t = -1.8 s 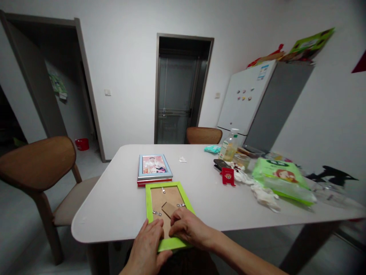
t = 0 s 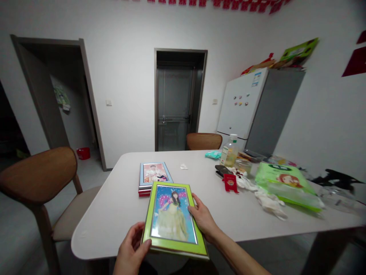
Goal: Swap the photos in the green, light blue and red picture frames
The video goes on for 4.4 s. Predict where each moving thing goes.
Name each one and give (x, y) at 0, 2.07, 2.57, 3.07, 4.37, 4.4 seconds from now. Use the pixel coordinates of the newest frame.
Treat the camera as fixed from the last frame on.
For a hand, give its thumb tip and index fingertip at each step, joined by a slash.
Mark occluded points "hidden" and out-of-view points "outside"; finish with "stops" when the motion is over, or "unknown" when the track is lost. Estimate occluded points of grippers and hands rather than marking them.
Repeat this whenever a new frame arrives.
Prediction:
green picture frame: (173, 218) (204, 196) stops
light blue picture frame: (155, 173) (155, 173) (155, 173) (155, 174) (168, 227) (167, 227)
left hand: (151, 237)/(148, 224) (193, 208)/(186, 198) (198, 212)/(193, 199) (167, 204)/(164, 194) (184, 258)/(194, 244) (184, 259)/(194, 246)
right hand: (188, 206)/(189, 192) (222, 194)/(215, 191) (212, 184)/(215, 185) (168, 183)/(167, 177) (182, 218)/(174, 210) (182, 219)/(174, 210)

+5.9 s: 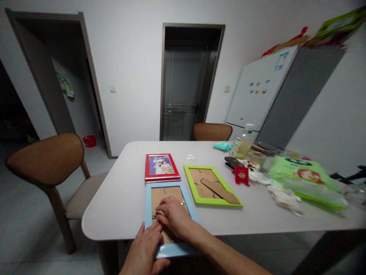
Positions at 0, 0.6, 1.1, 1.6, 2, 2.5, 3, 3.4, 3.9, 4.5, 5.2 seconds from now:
light blue picture frame: (170, 217) (171, 218) (173, 218) (171, 216) (172, 218) (174, 219) (174, 219) (175, 217) (175, 211) (175, 208) (182, 218)
brown backing board with stand: (169, 215) (168, 216) (171, 218) (170, 215) (172, 216) (169, 207) (125, 208) (123, 212) (115, 215) stops
pink photo with cream paper insert: hidden hidden hidden hidden hidden hidden (172, 214) (174, 214) (174, 207) (172, 203) (147, 213)
left hand: (160, 261)/(166, 233) (162, 262)/(166, 229) (160, 262)/(164, 229) (160, 261)/(167, 232) (161, 261)/(166, 233) (159, 242)/(157, 213) (120, 211)/(120, 201) (112, 218)/(111, 207) (185, 243)/(186, 215) (187, 234)/(188, 212) (131, 218)/(129, 204)
right hand: (159, 215)/(157, 216) (166, 193)/(166, 194) (167, 210)/(161, 197) (173, 236)/(167, 229) (175, 220)/(168, 209) (177, 211)/(172, 205) (182, 204)/(181, 195) (194, 210)/(191, 196) (193, 203)/(193, 181) (189, 198)/(186, 183) (196, 207)/(189, 199)

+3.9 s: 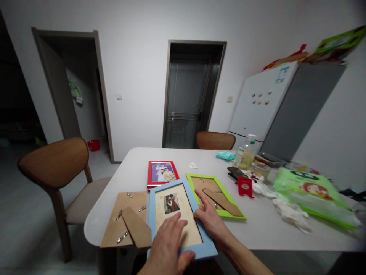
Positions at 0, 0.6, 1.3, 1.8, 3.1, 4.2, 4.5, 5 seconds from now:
light blue picture frame: (177, 218) (177, 215) (184, 227) (178, 227) (175, 229) stops
pink photo with cream paper insert: (176, 215) (175, 212) (150, 221) (158, 228) (161, 223) (165, 202) (165, 208) (183, 215)
left hand: (187, 254)/(188, 224) (189, 244)/(190, 221) (134, 224)/(132, 210) (144, 250)/(141, 234) (151, 258)/(155, 231) (160, 217)/(160, 214) (161, 220)/(168, 218) (156, 247)/(156, 220)
right hand: (195, 213)/(195, 190) (191, 207)/(189, 191) (198, 217)/(191, 208) (194, 219)/(193, 205) (177, 220)/(173, 201) (180, 197)/(175, 194) (181, 197)/(177, 192) (190, 200)/(186, 196)

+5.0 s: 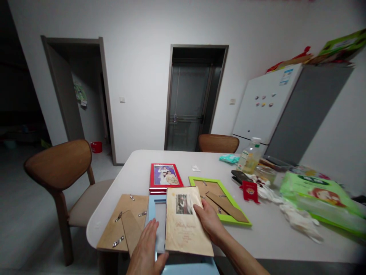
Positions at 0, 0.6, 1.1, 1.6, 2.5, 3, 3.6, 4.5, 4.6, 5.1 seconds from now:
pink photo with cream paper insert: (186, 220) (179, 229) stops
left hand: (159, 253)/(159, 224) (162, 255)/(161, 230) (165, 253)/(163, 233) (166, 253)/(165, 236) (165, 252)/(166, 236) (165, 252)/(167, 240) (168, 254)/(168, 242) (167, 252)/(168, 237) (166, 253)/(167, 236) (167, 248)/(165, 228)
right hand: (194, 205)/(189, 200) (187, 215)/(181, 211) (187, 218)/(182, 205) (187, 218)/(188, 215) (185, 220)/(188, 218) (184, 222)/(186, 220) (171, 214)/(172, 205) (179, 201)/(180, 199) stops

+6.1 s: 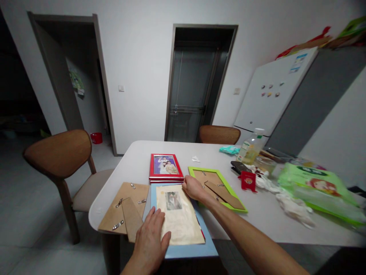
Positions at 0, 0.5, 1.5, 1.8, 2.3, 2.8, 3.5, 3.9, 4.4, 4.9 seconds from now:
pink photo with cream paper insert: (178, 214) (185, 211) (176, 215) stops
left hand: (165, 233)/(165, 214) (166, 231)/(162, 210) (168, 232)/(163, 213) (168, 232)/(163, 213) (171, 238)/(167, 218) (176, 250)/(168, 219) (175, 248)/(172, 224) (180, 266)/(177, 234) (133, 239)/(136, 216) (115, 230)/(115, 215)
right hand: (185, 182)/(183, 183) (191, 191)/(182, 189) (183, 192)/(177, 187) (183, 193)/(176, 188) (183, 193)/(182, 194) (182, 191)/(181, 194) (173, 198)/(175, 198) (176, 210)/(172, 199) (167, 213)/(166, 204) (119, 237)/(125, 215)

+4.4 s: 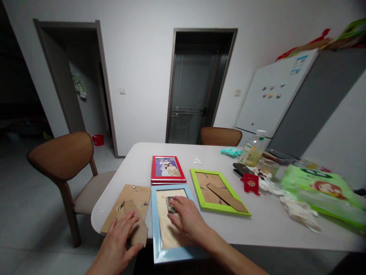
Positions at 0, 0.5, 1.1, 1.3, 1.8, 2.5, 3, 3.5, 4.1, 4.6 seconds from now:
brown backing board with stand: (128, 209) (128, 210) (172, 213) (177, 216) stops
left hand: (136, 241)/(138, 218) (117, 232)/(117, 217) (162, 239)/(161, 222) (171, 244)/(172, 228) (173, 259)/(172, 238) (171, 258)/(173, 237) (170, 258)/(173, 242) (170, 257)/(173, 230) (172, 259)/(174, 243) (171, 259)/(172, 245)
right hand: (170, 215)/(168, 206) (121, 239)/(127, 217) (189, 228)/(176, 215) (197, 232)/(184, 220) (188, 235)/(178, 226) (187, 223)/(180, 211) (186, 210)/(188, 213) (170, 218)/(167, 219) (165, 219)/(164, 225) (167, 217)/(161, 220)

